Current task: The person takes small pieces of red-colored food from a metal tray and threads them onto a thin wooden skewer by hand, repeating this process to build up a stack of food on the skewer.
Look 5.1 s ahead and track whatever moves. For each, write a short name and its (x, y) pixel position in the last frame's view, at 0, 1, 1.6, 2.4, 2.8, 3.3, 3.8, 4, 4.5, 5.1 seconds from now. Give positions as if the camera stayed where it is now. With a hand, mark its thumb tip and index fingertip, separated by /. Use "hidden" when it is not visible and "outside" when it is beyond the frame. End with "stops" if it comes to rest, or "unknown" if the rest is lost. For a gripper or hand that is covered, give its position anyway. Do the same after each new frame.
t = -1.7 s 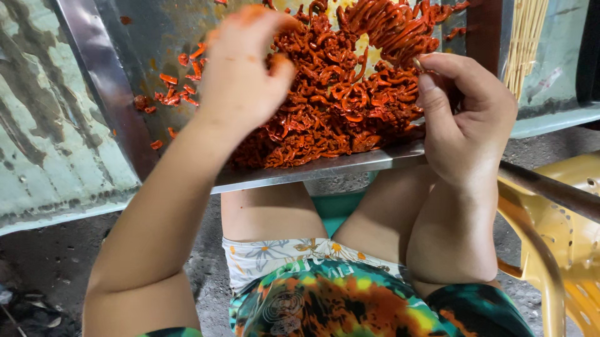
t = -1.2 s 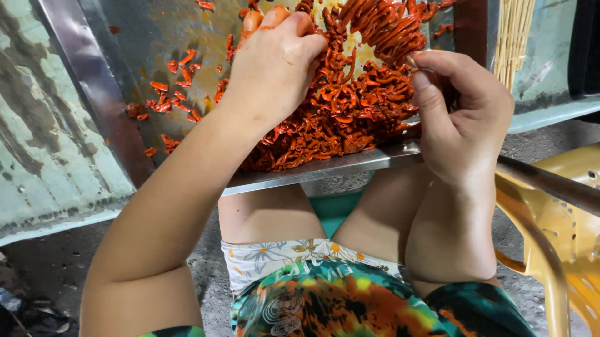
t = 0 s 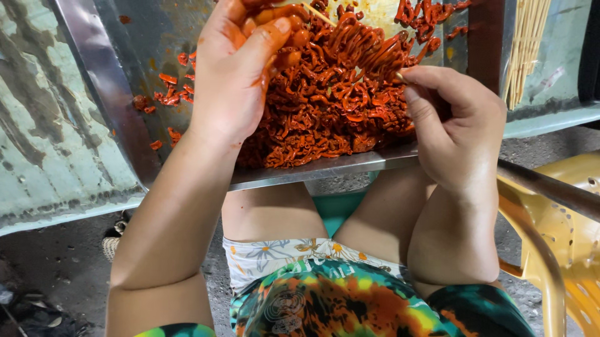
wooden skewer with red food: (362, 47) (356, 53) (353, 56) (369, 43) (380, 38) (363, 55) (356, 58) (356, 58) (357, 56) (380, 40)
red marinated food strip: (281, 19) (294, 18) (326, 28) hidden hidden hidden hidden hidden hidden hidden
red marinated food strip: hidden hidden hidden hidden hidden (293, 13) (300, 24) (302, 24) (332, 34) hidden
left hand: (280, 22)/outside (274, 25)/(274, 14) (306, 59)/(311, 45) (335, 64)/(339, 34) (337, 99)/(344, 88) (279, 28)/(280, 13) (279, 30)/(286, 15) (285, 29)/(290, 19) (317, 45)/(320, 26) (336, 106)/(339, 95)
right hand: (410, 88)/(409, 80) (406, 91)/(405, 84) (401, 97)/(401, 88) (415, 87)/(413, 78) (424, 84)/(423, 70) (416, 97)/(415, 86) (409, 97)/(409, 88) (408, 94)/(407, 88) (408, 91)/(407, 84) (428, 86)/(426, 72)

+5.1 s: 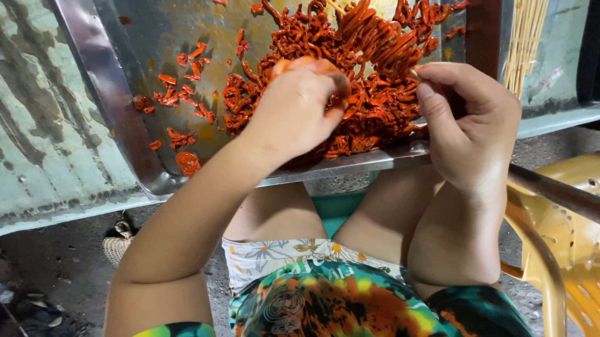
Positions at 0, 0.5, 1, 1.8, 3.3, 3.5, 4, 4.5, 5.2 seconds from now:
wooden skewer with red food: (379, 39) (377, 45) (343, 77) (349, 69) (349, 68) (349, 68) (348, 59) (356, 47) (339, 58)
red marinated food strip: hidden (305, 42) (287, 43) (291, 36) (298, 37) (307, 41) (315, 45) hidden hidden
left hand: (335, 106)/(338, 95) (290, 55)/(283, 38) (267, 42)/(270, 21) (279, 41)/(268, 21) (281, 43)/(278, 31) (297, 48)/(292, 42) (314, 66)/(305, 40) (283, 79)/(288, 46) (332, 51)/(317, 21)
right hand: (426, 86)/(425, 72) (424, 89)/(423, 80) (399, 104)/(396, 93) (403, 101)/(404, 94) (402, 101)/(402, 95) (405, 102)/(403, 94) (403, 96)/(401, 87) (405, 93)/(403, 85) (383, 95)/(384, 88)

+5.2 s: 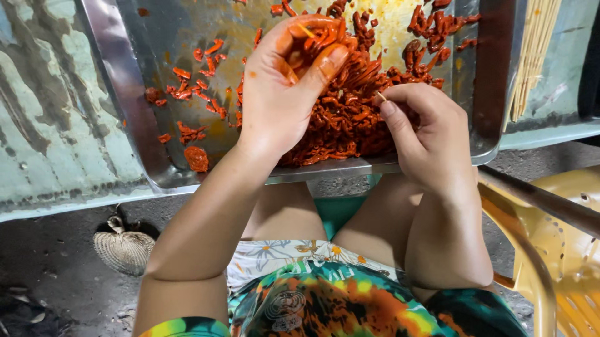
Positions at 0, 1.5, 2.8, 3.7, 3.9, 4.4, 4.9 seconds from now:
wooden skewer with red food: (345, 64) (372, 46) (396, 38) (431, 60) (431, 63) (431, 67) (412, 79)
left hand: (340, 57)/(327, 27) (300, 124)/(297, 85) (312, 108)/(314, 91) (360, 101)/(359, 93) (368, 93)/(365, 86) (333, 79)/(348, 71) (350, 92)/(351, 91)
right hand: (386, 102)/(387, 95) (415, 87)/(415, 85) (429, 99)/(427, 95) (448, 119)/(451, 116) (448, 122)/(451, 117) (453, 128)/(454, 120) (441, 131)/(441, 123)

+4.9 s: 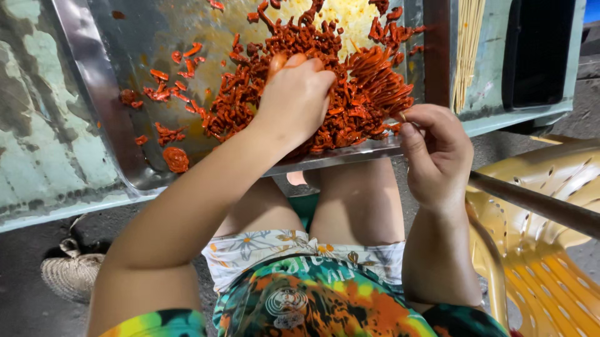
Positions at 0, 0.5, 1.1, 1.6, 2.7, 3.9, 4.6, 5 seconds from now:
wooden skewer with red food: (380, 81) (387, 83) (355, 103) (346, 108) (343, 111) (343, 108) stops
red marinated food strip: hidden hidden (307, 85) (307, 78) (315, 83) (309, 77) (324, 74) (330, 86)
left hand: (324, 95)/(325, 93) (322, 95)/(317, 85) (300, 92)/(298, 64) (295, 88)/(296, 73) (302, 90)/(303, 74) (298, 83)/(298, 66) (313, 88)/(315, 75) (322, 96)/(319, 76)
right hand: (407, 126)/(407, 119) (412, 130)/(414, 121) (392, 137)/(390, 129) (387, 139)/(387, 130) (384, 140)/(383, 132) (384, 139)/(384, 130) (385, 140)/(385, 131) (377, 140)/(379, 131)

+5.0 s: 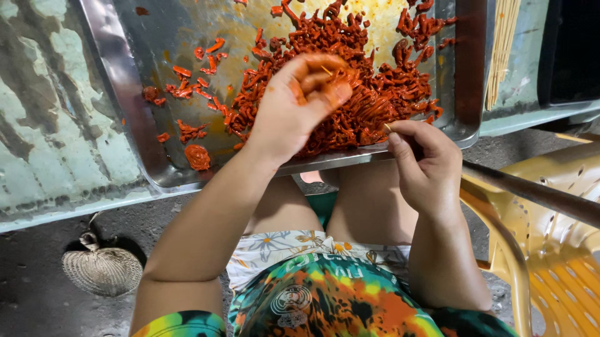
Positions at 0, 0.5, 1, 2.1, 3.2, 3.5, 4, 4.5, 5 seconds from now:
wooden skewer with red food: (360, 101) (342, 98) (378, 79) (395, 88) (483, 56) (485, 58) (465, 56) (434, 69) (423, 81)
left hand: (335, 89)/(332, 68) (351, 105)/(344, 84) (303, 128)/(310, 102) (317, 126)/(313, 104) (388, 129)/(420, 81) (398, 92)/(402, 82) (361, 102)/(384, 82) (302, 117)/(306, 103) (344, 72)/(347, 56)
right hand: (392, 134)/(394, 126) (381, 137)/(382, 126) (408, 121)/(409, 115) (418, 139)/(411, 128) (488, 127)/(480, 115) (492, 126)/(489, 112) (478, 126)/(471, 113) (453, 131)/(450, 121) (450, 141)/(447, 128)

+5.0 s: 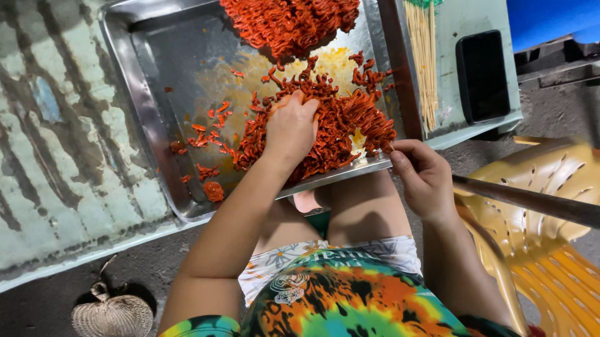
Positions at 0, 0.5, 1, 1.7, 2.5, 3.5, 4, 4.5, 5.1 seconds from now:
wooden skewer with red food: (368, 118) (371, 119) (376, 120) (352, 137) (343, 144) stops
red marinated food strip: hidden hidden hidden (309, 114) (310, 122) (307, 127) (313, 128) (306, 122) (306, 125)
left hand: (315, 117)/(315, 107) (291, 117)/(291, 106) (331, 129)/(339, 121) (298, 116)/(306, 106) (301, 126)/(298, 105) (297, 130)/(298, 118) (302, 133)/(308, 122) (288, 128)/(294, 120) (294, 129)/(295, 118)
right hand: (395, 156)/(392, 147) (397, 155)/(394, 146) (401, 158)/(399, 148) (389, 168)/(387, 160) (379, 172)/(381, 164) (379, 171)/(380, 164) stops

